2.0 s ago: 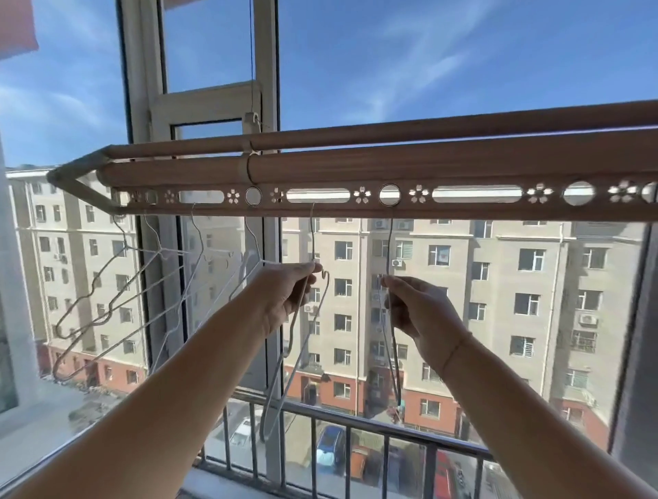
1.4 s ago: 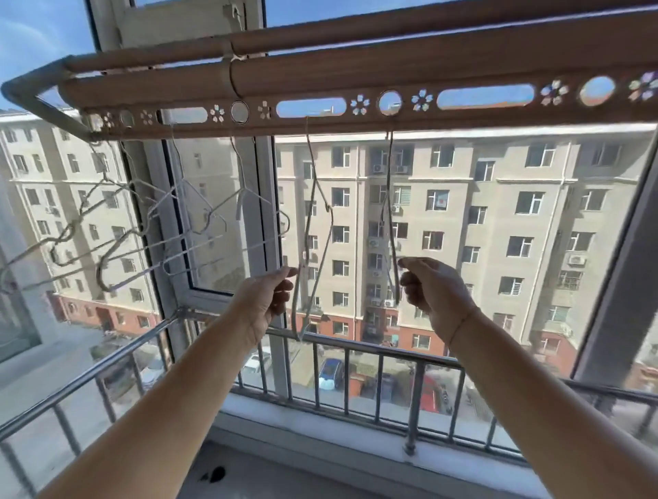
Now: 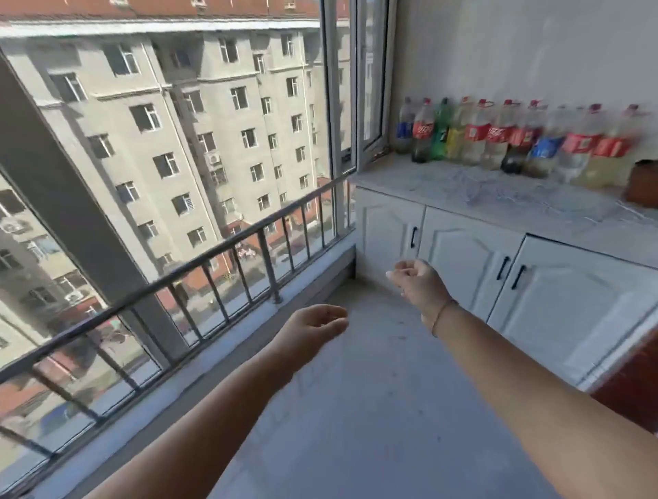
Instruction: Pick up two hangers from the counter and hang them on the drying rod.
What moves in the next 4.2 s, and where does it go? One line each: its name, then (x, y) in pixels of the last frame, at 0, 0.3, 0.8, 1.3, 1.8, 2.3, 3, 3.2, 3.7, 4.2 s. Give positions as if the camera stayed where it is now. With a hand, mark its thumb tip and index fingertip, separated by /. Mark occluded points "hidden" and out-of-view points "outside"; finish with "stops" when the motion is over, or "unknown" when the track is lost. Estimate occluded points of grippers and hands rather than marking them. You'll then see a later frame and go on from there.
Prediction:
light pink wire hanger: hidden hidden hidden hidden hidden hidden (549, 203) (544, 201) (543, 200) (557, 184)
pinkish-white wire hanger: hidden hidden (625, 212) (625, 212) (625, 212) (625, 212) (613, 204) (606, 201) (607, 209) (591, 199)
left hand: (346, 323)/(349, 315) (411, 252)/(412, 248) (493, 206)/(494, 202) (549, 178)/(548, 176) (566, 187)/(562, 188) (591, 199)/(586, 201) (554, 200)/(552, 201) (545, 198)/(548, 199) (548, 197)/(552, 197) (568, 177)/(570, 176)
right hand: (387, 271)/(394, 269) (460, 230)/(468, 226) (551, 205)/(563, 203) (601, 187)/(613, 185) (611, 199)/(621, 198) (621, 209)/(624, 210) (618, 205)/(614, 208) (611, 195)/(608, 196) (603, 190)/(602, 190) (602, 176)/(601, 173)

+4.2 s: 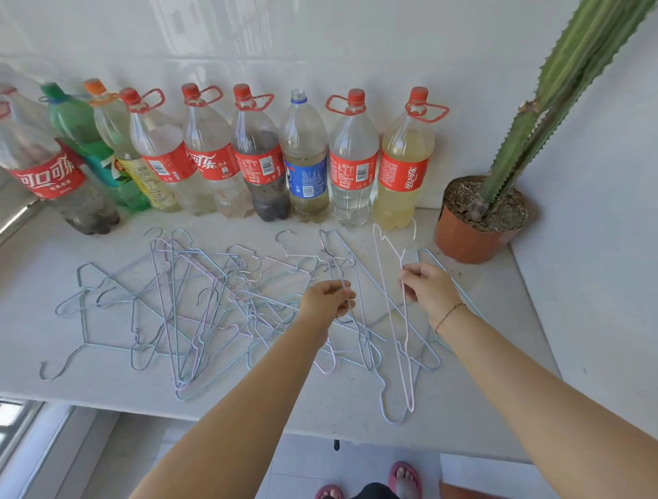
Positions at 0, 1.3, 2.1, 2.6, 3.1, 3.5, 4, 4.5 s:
light pink wire hanger: (331, 319) (269, 431) hidden hidden hidden hidden hidden hidden
pinkish-white wire hanger: (396, 314) (344, 387) hidden hidden hidden hidden hidden hidden
left hand: (346, 292)/(350, 286) (247, 392)/(253, 385) unknown
right hand: (401, 274)/(398, 271) (330, 339)/(325, 343) unknown

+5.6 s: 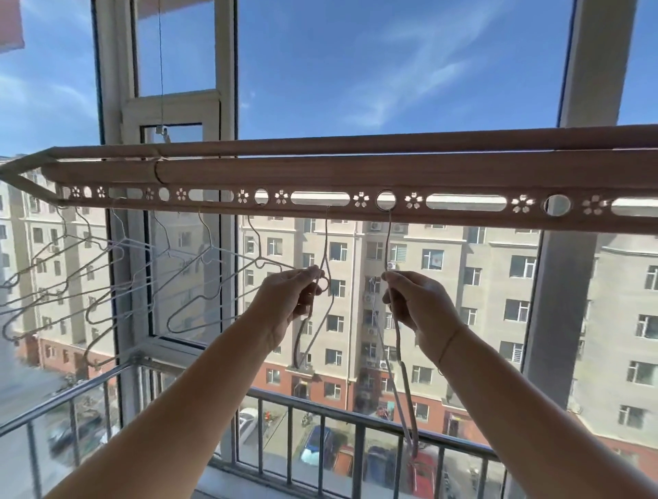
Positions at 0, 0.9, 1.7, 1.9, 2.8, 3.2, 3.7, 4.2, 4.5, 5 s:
light pink wire hanger: (316, 314) (301, 296) hidden hidden hidden hidden hidden hidden hidden hidden
pinkish-white wire hanger: (398, 355) (391, 318) hidden hidden hidden hidden hidden hidden hidden hidden
left hand: (316, 270)/(325, 276) outside unknown
right hand: (387, 273)/(378, 278) (481, 475)/(484, 466) unknown

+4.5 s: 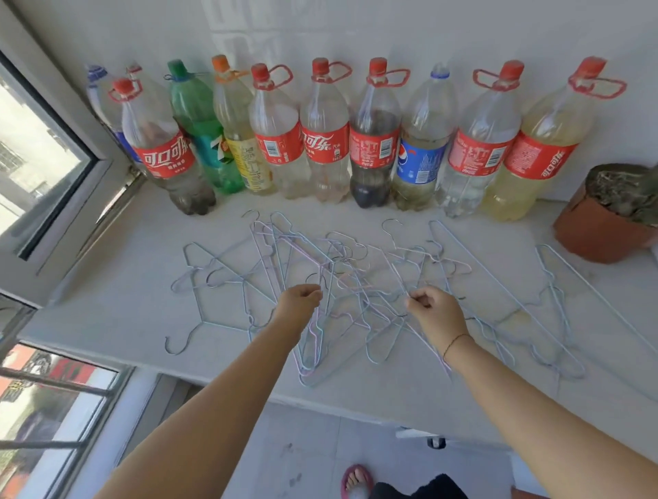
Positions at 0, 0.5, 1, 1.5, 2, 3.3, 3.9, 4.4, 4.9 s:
light blue wire hanger: (317, 303) (324, 297) (319, 301) (298, 286) (267, 445) hidden hidden hidden hidden
lavender-blue wire hanger: (413, 309) (415, 312) (408, 309) (381, 288) (364, 342) hidden hidden hidden hidden
left hand: (319, 293)/(321, 289) (337, 287)/(333, 285) (330, 281)/(328, 288) (285, 255)/(289, 259) (232, 397)/(242, 401) unknown
right hand: (405, 299)/(405, 301) (406, 285)/(405, 283) (402, 284)/(398, 281) (376, 252)/(373, 255) (331, 300)/(331, 307) unknown

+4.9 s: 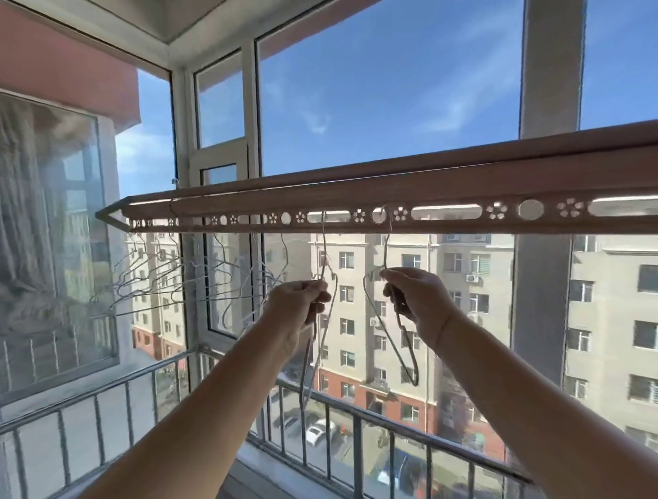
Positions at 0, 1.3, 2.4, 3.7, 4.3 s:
lavender-blue wire hanger: (392, 324) (408, 327) hidden hidden hidden
left hand: (322, 285)/(328, 287) (303, 297)/(306, 301) outside unknown
right hand: (383, 273)/(379, 277) (390, 285)/(381, 290) outside unknown

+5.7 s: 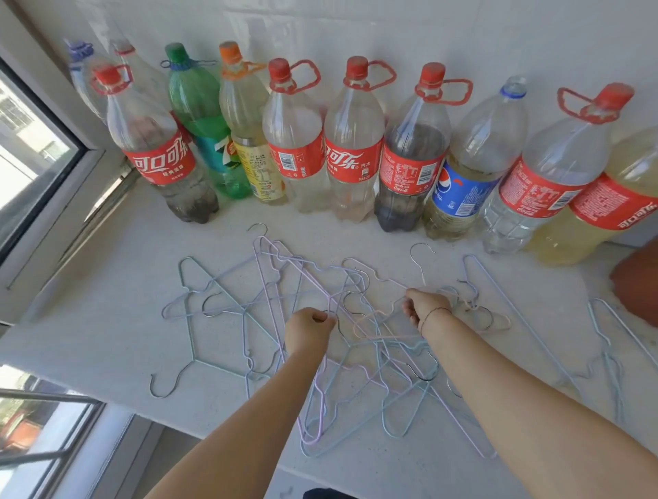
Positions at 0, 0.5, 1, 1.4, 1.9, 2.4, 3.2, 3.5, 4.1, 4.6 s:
pink wire hanger: (303, 329) (300, 344) outside hidden hidden hidden hidden hidden hidden hidden
white wire hanger: (424, 296) (430, 300) (378, 398) outside hidden hidden hidden hidden hidden hidden
left hand: (333, 316)/(330, 321) (286, 312)/(289, 312) outside unknown
right hand: (406, 294)/(407, 304) (415, 296)/(411, 302) (374, 365)/(355, 367) unknown

